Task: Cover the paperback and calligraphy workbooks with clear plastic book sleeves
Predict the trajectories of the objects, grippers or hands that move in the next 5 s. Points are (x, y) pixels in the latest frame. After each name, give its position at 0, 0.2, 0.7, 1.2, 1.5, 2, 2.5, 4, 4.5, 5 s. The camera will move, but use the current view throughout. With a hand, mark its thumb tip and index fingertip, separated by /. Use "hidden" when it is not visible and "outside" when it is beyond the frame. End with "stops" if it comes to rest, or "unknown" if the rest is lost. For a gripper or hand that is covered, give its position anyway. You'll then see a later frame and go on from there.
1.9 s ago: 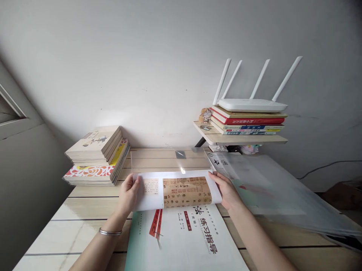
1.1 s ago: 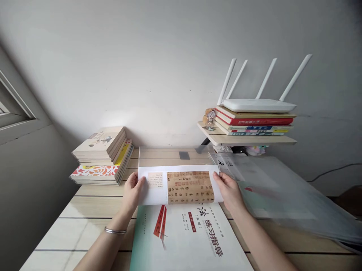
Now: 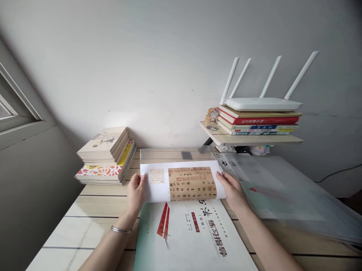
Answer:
white and green calligraphy workbook: (187, 215) (186, 215) (187, 214) (186, 213) (186, 212) (187, 211) (186, 210) stops
right hand: (216, 173)/(213, 175) (214, 175)/(211, 176) (214, 175)/(214, 182) (214, 175)/(211, 177) (214, 175)/(212, 179) (217, 174)/(216, 181) (214, 176)/(209, 176) (214, 174)/(212, 178) (215, 175)/(214, 181) (216, 174)/(218, 183)

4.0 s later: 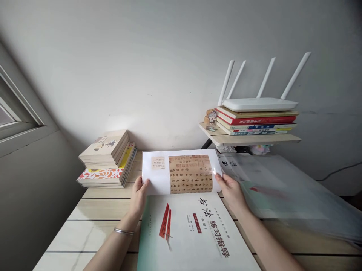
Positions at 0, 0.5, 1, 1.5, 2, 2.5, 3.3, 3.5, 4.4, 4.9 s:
white and green calligraphy workbook: (187, 209) (187, 209) (187, 209) (187, 215) (192, 237) (190, 236) (185, 227) (175, 200) (173, 191) (173, 191)
clear plastic book sleeve: (180, 167) (180, 167) (180, 167) (180, 173) (192, 232) (190, 236) (185, 227) (175, 200) (173, 191) (173, 191)
left hand: (147, 178)/(149, 182) (147, 177)/(148, 184) (147, 177)/(147, 184) (151, 176)/(148, 172) (141, 240)/(149, 244) (141, 225)/(152, 227) (178, 186)/(176, 184) (163, 175)/(161, 177) (156, 182)/(153, 182) (157, 184)/(153, 182)
right hand: (215, 175)/(213, 179) (216, 176)/(215, 181) (217, 174)/(219, 183) (221, 177)/(215, 167) (250, 240)/(240, 240) outside/(242, 266) (250, 256)/(242, 252) (240, 221)/(231, 221) (190, 183)/(192, 183) (191, 180)/(191, 183)

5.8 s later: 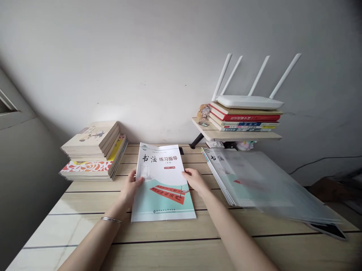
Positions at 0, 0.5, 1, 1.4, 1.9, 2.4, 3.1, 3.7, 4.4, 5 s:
white and green calligraphy workbook: (162, 182) (164, 182) (164, 179) (169, 181) (168, 182) (181, 171) (168, 182) (168, 185) stops
clear plastic book sleeve: (162, 182) (164, 182) (164, 179) (169, 181) (168, 182) (181, 171) (168, 182) (168, 185) (167, 181) (167, 179)
left hand: (147, 177)/(142, 172) (147, 177)/(144, 172) (148, 176)/(145, 170) (146, 176)/(141, 171) (145, 181)/(143, 173) (150, 180)/(150, 177) (138, 178)/(135, 169) (149, 205)/(153, 191) (143, 184)/(140, 189) (137, 180)/(138, 185)
right hand: (182, 172)/(180, 174) (183, 167)/(181, 170) (182, 167)/(179, 168) (183, 167)/(185, 169) (183, 169)/(182, 173) (184, 146)/(190, 153) (175, 202)/(167, 202) (177, 205)/(177, 205) (183, 193)/(178, 191) (185, 191)/(182, 195)

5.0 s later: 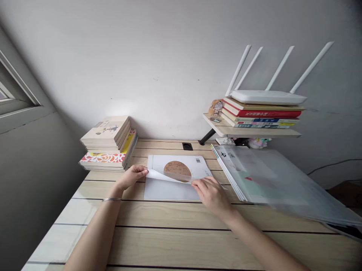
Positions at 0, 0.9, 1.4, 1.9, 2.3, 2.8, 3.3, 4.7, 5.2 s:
white and green calligraphy workbook: (178, 178) (180, 176) (180, 188) (182, 207) (181, 213) (183, 210) (183, 209) (183, 205) (183, 205)
clear plastic book sleeve: (178, 172) (175, 151) (175, 163) (180, 157) (175, 154) (174, 155) (174, 157) (175, 164) (176, 159)
left hand: (149, 172)/(149, 176) (144, 147)/(145, 150) (145, 139)/(146, 143) (153, 162)/(150, 159) (148, 162)/(146, 151) (149, 160)/(148, 156) (154, 168)/(147, 159) (148, 168)/(143, 164) (147, 170)/(141, 158)
right hand: (196, 184)/(193, 187) (189, 194)/(188, 200) unknown

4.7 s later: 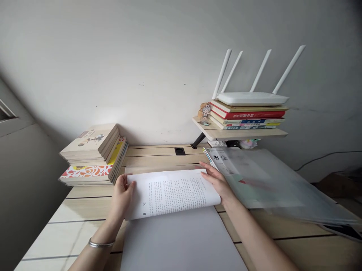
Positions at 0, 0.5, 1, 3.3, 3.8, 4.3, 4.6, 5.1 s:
clear plastic book sleeve: (166, 173) (167, 168) (167, 164) (165, 163) (165, 163) (167, 161) (168, 164) (167, 166)
right hand: (201, 173)/(199, 163) (203, 169)/(200, 161) (205, 167)/(206, 156) (201, 171)/(203, 175) (202, 171)/(202, 174) (203, 173)/(202, 174) (201, 173)/(203, 177) (199, 175)/(199, 172)

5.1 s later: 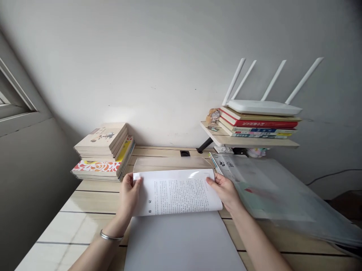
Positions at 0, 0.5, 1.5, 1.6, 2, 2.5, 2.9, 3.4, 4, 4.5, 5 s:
white and green calligraphy workbook: (180, 221) (180, 219) (180, 214) (179, 213) (180, 212) (181, 213) (180, 210) stops
left hand: (142, 176)/(138, 176) (142, 177)/(139, 175) (146, 179)/(140, 178) (145, 178)/(140, 179) (145, 180)/(141, 178) (143, 178)/(140, 179) (146, 181)/(141, 178) (144, 178)/(141, 179) (143, 176)/(139, 185) (144, 178)/(142, 181) (144, 178)/(143, 181)

